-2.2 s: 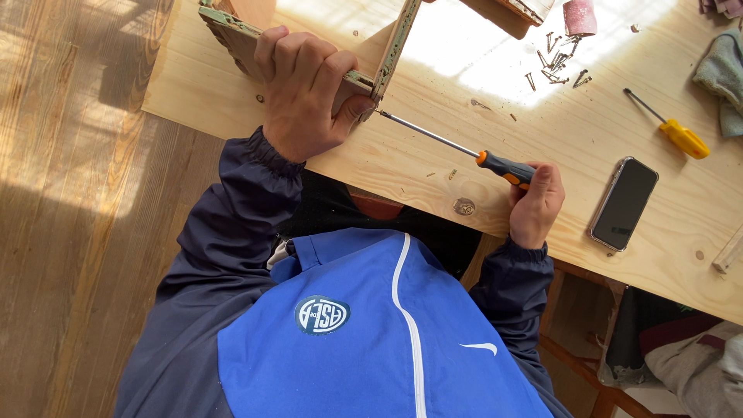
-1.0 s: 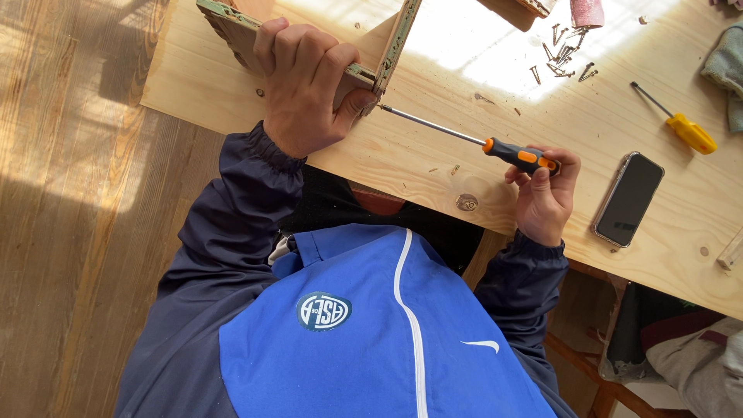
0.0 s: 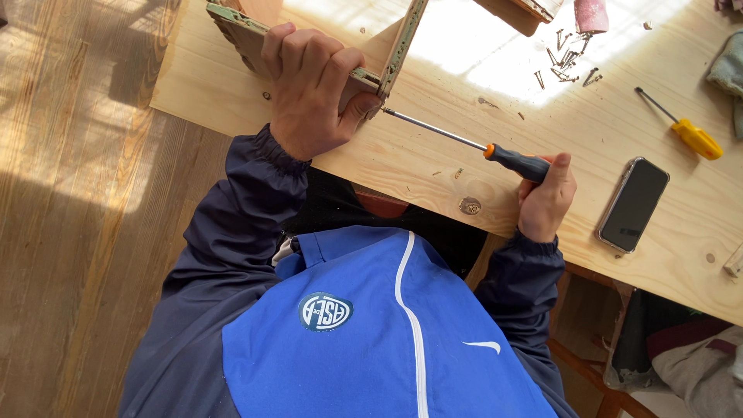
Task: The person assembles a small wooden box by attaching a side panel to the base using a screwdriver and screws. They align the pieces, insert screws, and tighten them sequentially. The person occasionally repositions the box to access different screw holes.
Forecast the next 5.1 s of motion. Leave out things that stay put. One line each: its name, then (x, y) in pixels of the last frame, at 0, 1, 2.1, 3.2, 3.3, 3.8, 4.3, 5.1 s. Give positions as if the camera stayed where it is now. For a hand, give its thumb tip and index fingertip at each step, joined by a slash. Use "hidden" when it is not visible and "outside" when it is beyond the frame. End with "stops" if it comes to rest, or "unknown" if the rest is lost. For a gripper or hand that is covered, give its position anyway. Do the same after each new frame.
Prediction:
black and orange screwdriver: (486, 150) (475, 151) (476, 160) (482, 151) (475, 151) (452, 160) (448, 169) (404, 171)
right hand: (572, 159)/(532, 166) (554, 155)/(527, 163) (548, 158)/(529, 173) (513, 156)/(510, 169) (509, 160)/(503, 182) (494, 175)/(487, 197) (483, 181)/(477, 199) (477, 160)/(508, 151)

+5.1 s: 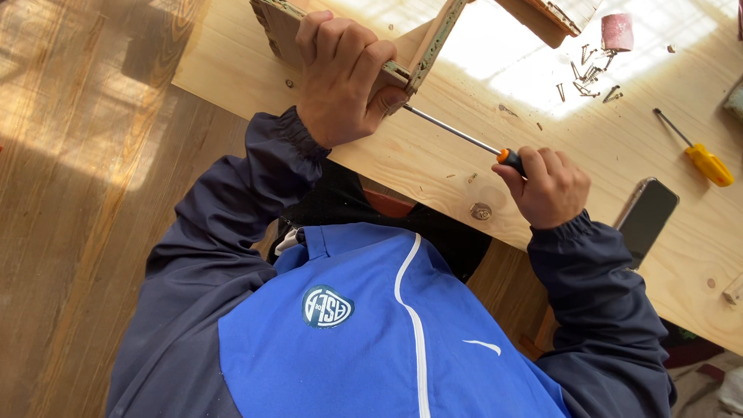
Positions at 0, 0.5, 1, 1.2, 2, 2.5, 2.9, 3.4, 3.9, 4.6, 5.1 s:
three-sided wooden box: (355, 26) (359, 17) (359, 20) (359, 21) (331, 22) (331, 53) (337, 70) (334, 95) (352, 46) (376, 47) (395, 34)
black and orange screwdriver: (500, 154) (517, 170) (593, 143) (579, 143) stops
small metal screw: hidden hidden hidden hidden (590, 87) hidden hidden hidden hidden hidden (505, 80)
left hand: (407, 91)/(387, 55) (408, 90)/(389, 54) (408, 90)/(389, 56) (411, 87)/(391, 55) (402, 108)/(364, 73) (370, 157)/(346, 146) (390, 154)/(374, 133) (391, 131)/(410, 103) (438, 93)/(430, 58) (441, 66)/(448, 22) (499, 15)/(474, 29)
right hand: (494, 166)/(526, 160) (502, 169)/(507, 173) (540, 141)/(556, 138) (570, 102)/(572, 101) (593, 98)/(586, 89) (449, 106)/(443, 69) (456, 107)/(442, 64) (457, 101)/(417, 102) (471, 65)/(432, 69) (543, 52)/(539, 42) (515, 83)/(523, 74)

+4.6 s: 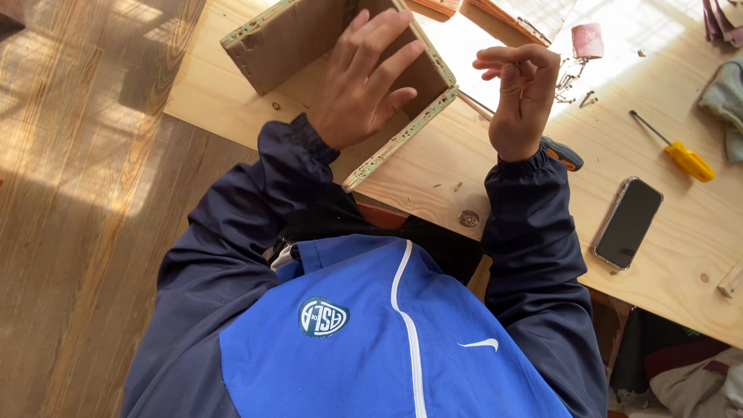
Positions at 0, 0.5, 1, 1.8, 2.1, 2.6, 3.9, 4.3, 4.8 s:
three-sided wooden box: (354, 70) (370, 57) (376, 62) (374, 58) (372, 53) (369, 52) (367, 56) (366, 54) (374, 53)
black and orange screwdriver: (543, 144) (543, 144) (543, 144) (543, 144) (543, 144) (543, 144) (543, 144) (543, 144) (564, 130)
small metal screw: hidden (490, 93) (484, 95) (482, 93) (475, 93) (471, 93) (472, 90) (473, 91) (476, 95)
left hand: (417, 84)/(419, 43) (465, 35)/(446, 48) (463, 32)/(444, 46) (465, 31)/(447, 44) stops
right hand: (511, 66)/(506, 57) (490, 94)/(497, 86) (470, 105)/(475, 101) (475, 91)/(464, 103) (486, 87)/(462, 104) (463, 105)/(458, 108) (468, 98)/(461, 101) (468, 99)/(467, 101) (520, 131)/(544, 124)

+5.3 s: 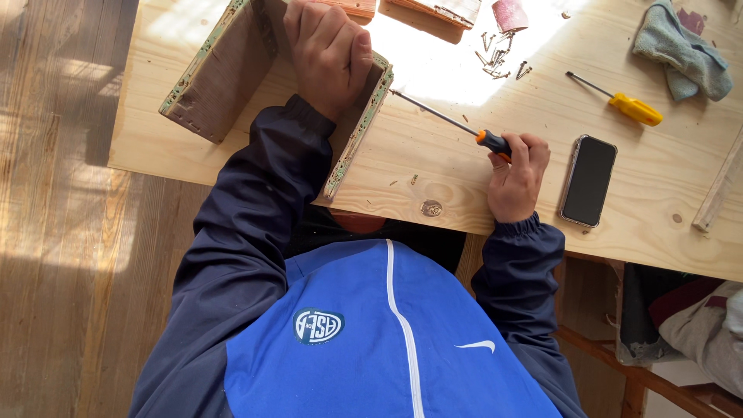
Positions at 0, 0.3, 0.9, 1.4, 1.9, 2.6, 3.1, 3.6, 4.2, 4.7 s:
black and orange screwdriver: (478, 136) (486, 138) (483, 137) (486, 143) (482, 148) (480, 155) (481, 159) (485, 155) stops
right hand: (497, 152)/(500, 135) (503, 153)/(508, 138) (498, 153)/(505, 139) (502, 154)/(516, 146) (494, 161)/(515, 156) (553, 185)/(518, 182) (544, 191)/(516, 190) (536, 195)/(540, 178) (530, 194)/(540, 178) (546, 185)/(536, 162)

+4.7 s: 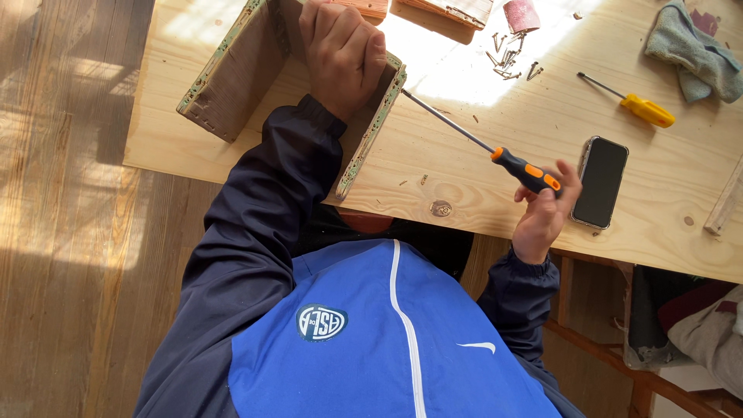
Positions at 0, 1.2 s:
right hand: (556, 187)/(546, 164) (578, 167)/(547, 171)

